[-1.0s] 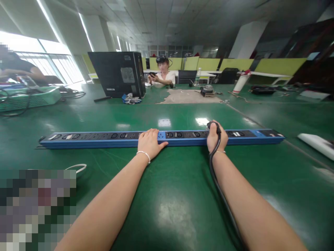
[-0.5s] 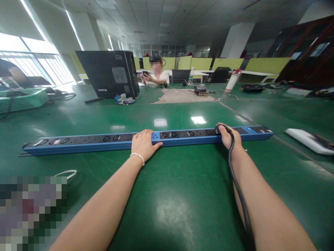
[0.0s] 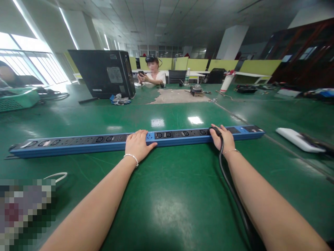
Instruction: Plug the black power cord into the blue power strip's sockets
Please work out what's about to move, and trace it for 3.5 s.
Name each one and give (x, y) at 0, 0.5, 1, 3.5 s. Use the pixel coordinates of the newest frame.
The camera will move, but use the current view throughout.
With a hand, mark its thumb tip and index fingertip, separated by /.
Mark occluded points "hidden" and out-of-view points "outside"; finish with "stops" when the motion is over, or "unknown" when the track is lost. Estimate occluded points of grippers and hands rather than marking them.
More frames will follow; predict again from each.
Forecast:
black power cord: (228, 184) (240, 184) (253, 185) (265, 186)
right hand: (212, 130)/(211, 126) (233, 124)/(229, 121) (238, 125)/(236, 124) (244, 127)/(241, 125)

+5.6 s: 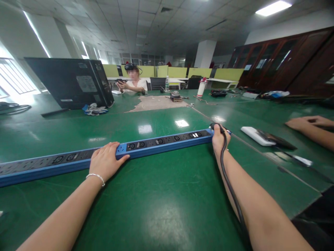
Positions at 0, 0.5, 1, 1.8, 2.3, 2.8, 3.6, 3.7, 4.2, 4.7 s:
black power cord: hidden (209, 181) (201, 185) (188, 188) (172, 187) (163, 192) (165, 192) (166, 192) (146, 195) (138, 197)
left hand: (127, 154)/(119, 143) (128, 154)/(119, 143) (128, 154)/(120, 143) (128, 154)/(120, 143) (128, 154)/(120, 143) (128, 154)/(120, 143) (125, 154)/(119, 143) (125, 154)/(118, 143) (123, 153)/(118, 143) (116, 149)/(118, 144)

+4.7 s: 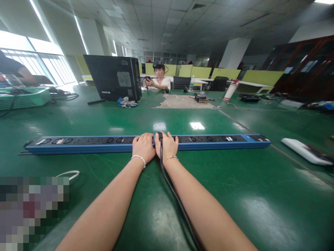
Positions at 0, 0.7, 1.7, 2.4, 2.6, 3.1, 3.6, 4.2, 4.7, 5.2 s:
black power cord: (172, 187) (163, 189) (156, 184) (122, 184) (123, 183) (126, 190) (135, 187) (155, 186) (154, 187) (156, 187)
left hand: (155, 140)/(154, 136) (157, 144)/(161, 134) (145, 131)/(143, 124) (131, 140)/(130, 134) (131, 141)/(130, 134) (131, 141)/(131, 134) (144, 136)/(144, 128) (156, 138)/(157, 131) (157, 140)/(160, 134) (154, 146)/(156, 134)
right hand: (157, 134)/(158, 133) (161, 144)/(159, 133) (165, 148)/(161, 136) (164, 148)/(160, 137) unknown

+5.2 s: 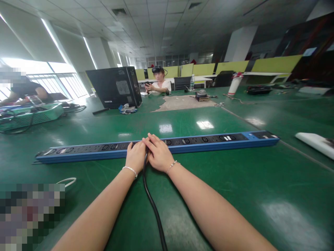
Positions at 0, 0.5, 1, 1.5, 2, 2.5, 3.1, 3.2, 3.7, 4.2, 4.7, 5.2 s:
black power cord: (148, 192) (148, 191) (154, 186) (197, 191) (189, 191) (189, 194) (196, 189) (204, 190) (237, 194) (234, 198) (238, 203) (273, 202)
left hand: (147, 150)/(149, 139) (145, 150)/(147, 141) (151, 151)/(147, 140) stops
right hand: (151, 152)/(144, 139) (148, 147)/(144, 142) (157, 137)/(155, 129) (181, 139)/(179, 134) (175, 142)/(172, 136) (176, 143)/(175, 137) (185, 133)/(185, 126) (195, 131)/(194, 125) (218, 134)/(215, 130) (214, 137)/(212, 132) (214, 138)/(212, 133) (255, 133)/(255, 131)

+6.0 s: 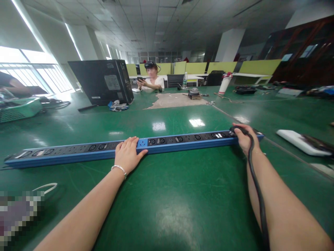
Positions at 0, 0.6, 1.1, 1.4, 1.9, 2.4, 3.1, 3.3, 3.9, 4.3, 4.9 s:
black power cord: (257, 185) (254, 188) (258, 188) (274, 191) (268, 191) (267, 190) (263, 191) (261, 191) (258, 194) (253, 190) (229, 190)
right hand: (235, 129)/(234, 126) (232, 133)/(231, 128) (238, 128)/(237, 125) (252, 128)/(253, 125) (241, 131)/(240, 126) (242, 131)/(240, 127) (236, 129)/(235, 126) (233, 131)/(232, 127) (233, 132)/(232, 129) (224, 127)/(221, 125) (207, 133)/(205, 129)

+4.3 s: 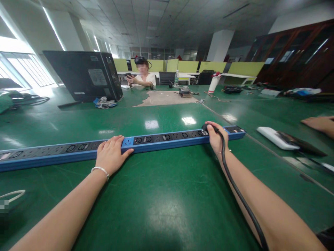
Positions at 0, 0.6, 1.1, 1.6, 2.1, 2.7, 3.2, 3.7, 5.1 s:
black power cord: (233, 184) (212, 185) (209, 189) (216, 187) (184, 189) (174, 190) (168, 193) (167, 186) (157, 174)
left hand: (131, 149)/(124, 137) (131, 149)/(123, 138) (131, 148)/(123, 137) (131, 148)/(124, 137) (132, 148)/(125, 138) (132, 149)/(125, 138) (132, 149)/(125, 137) (132, 149)/(126, 137) (156, 141)/(161, 134)
right hand: (209, 125)/(207, 123) (194, 131)/(193, 127) (194, 133)/(193, 128) (201, 126)/(199, 122) (160, 132)/(159, 129) (155, 135)/(154, 130) (157, 140)/(155, 132) (156, 140)/(158, 132) (160, 145)/(159, 132)

